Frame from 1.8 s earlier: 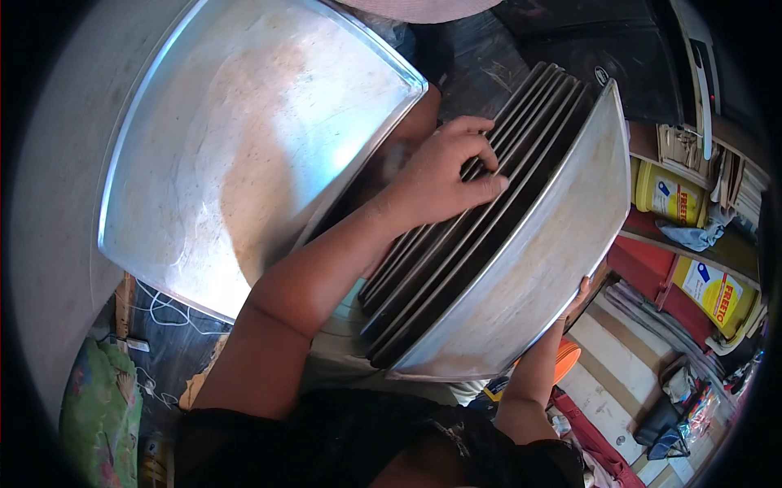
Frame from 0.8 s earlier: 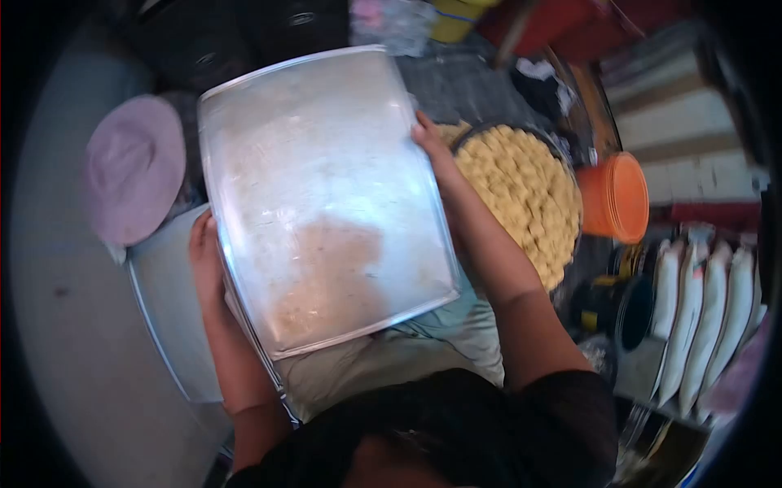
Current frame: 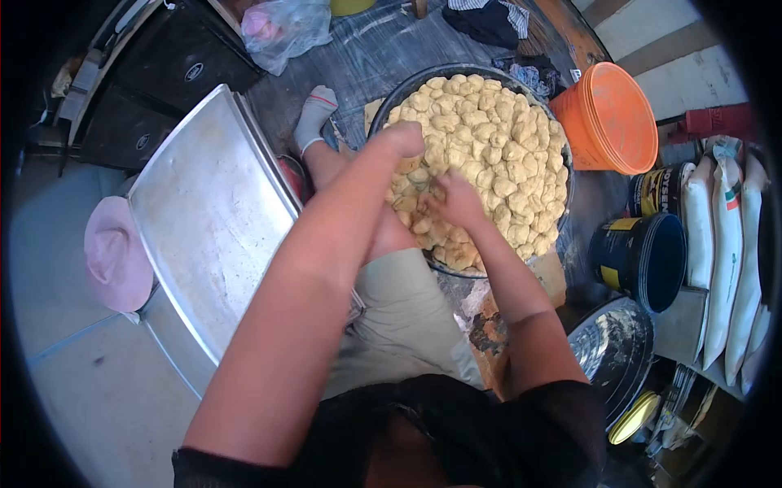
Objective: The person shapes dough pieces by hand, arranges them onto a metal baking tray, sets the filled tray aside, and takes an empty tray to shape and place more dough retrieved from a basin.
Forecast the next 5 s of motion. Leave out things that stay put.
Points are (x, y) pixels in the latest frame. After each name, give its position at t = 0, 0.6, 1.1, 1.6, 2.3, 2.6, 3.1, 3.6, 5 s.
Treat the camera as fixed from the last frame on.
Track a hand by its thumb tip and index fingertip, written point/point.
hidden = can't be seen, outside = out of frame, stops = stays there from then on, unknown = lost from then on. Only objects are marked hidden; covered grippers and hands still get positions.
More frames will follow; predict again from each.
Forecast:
clump of dough pieces: hidden (431, 196) (423, 185) (431, 173) (159, 248) (194, 277) (198, 280) (204, 276) (212, 282)
dough piece: hidden hidden hidden hidden hidden hidden hidden (172, 298) (142, 215)
left hand: (423, 149)/(413, 133) (410, 204)/(415, 158) (415, 217)/(408, 165) (423, 190)/(424, 158) (179, 283)/(139, 253) (209, 303)/(176, 290) (210, 302)/(176, 288) (188, 302)/(163, 280) (165, 183)/(164, 174)
right hand: (424, 204)/(431, 178) (423, 243)/(421, 195) (424, 208)/(429, 160) (431, 192)/(434, 162) (193, 288)/(143, 272) (213, 301)/(179, 281) (218, 298)/(184, 276) (203, 242)/(176, 211) (164, 157)/(160, 141)

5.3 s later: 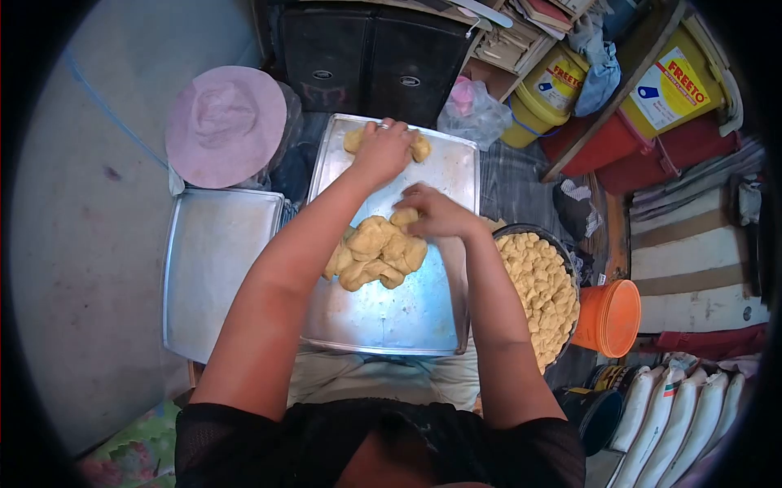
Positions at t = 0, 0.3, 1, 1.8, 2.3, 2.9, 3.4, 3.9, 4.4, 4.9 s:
dough piece: (404, 218) (460, 151) (453, 159) stops
dough piece: hidden (424, 220) (424, 207) (388, 176) stops
dough piece: hidden hidden hidden hidden hidden hidden (338, 268) (346, 223) stops
dough piece: hidden hidden hidden hidden (414, 252) (414, 252) (445, 246) (457, 255) (457, 255) (445, 231)
left hand: (409, 146)/(413, 137) (423, 161)/(427, 158) (358, 193)/(356, 182) (367, 178)/(365, 174) (384, 188)/(389, 188) (391, 222)/(390, 205) (347, 262)/(342, 245) (349, 232)/(346, 218) (388, 230)/(390, 222) (419, 240)/(422, 228)
right hand: (405, 223)/(397, 206) (452, 159)/(458, 144) (423, 219)/(424, 196) (415, 181)/(422, 173) (412, 206)/(413, 193) (454, 203)/(464, 194) (439, 231)/(442, 220) (375, 238)/(382, 222) (415, 235)/(426, 219) (446, 237)/(453, 221)

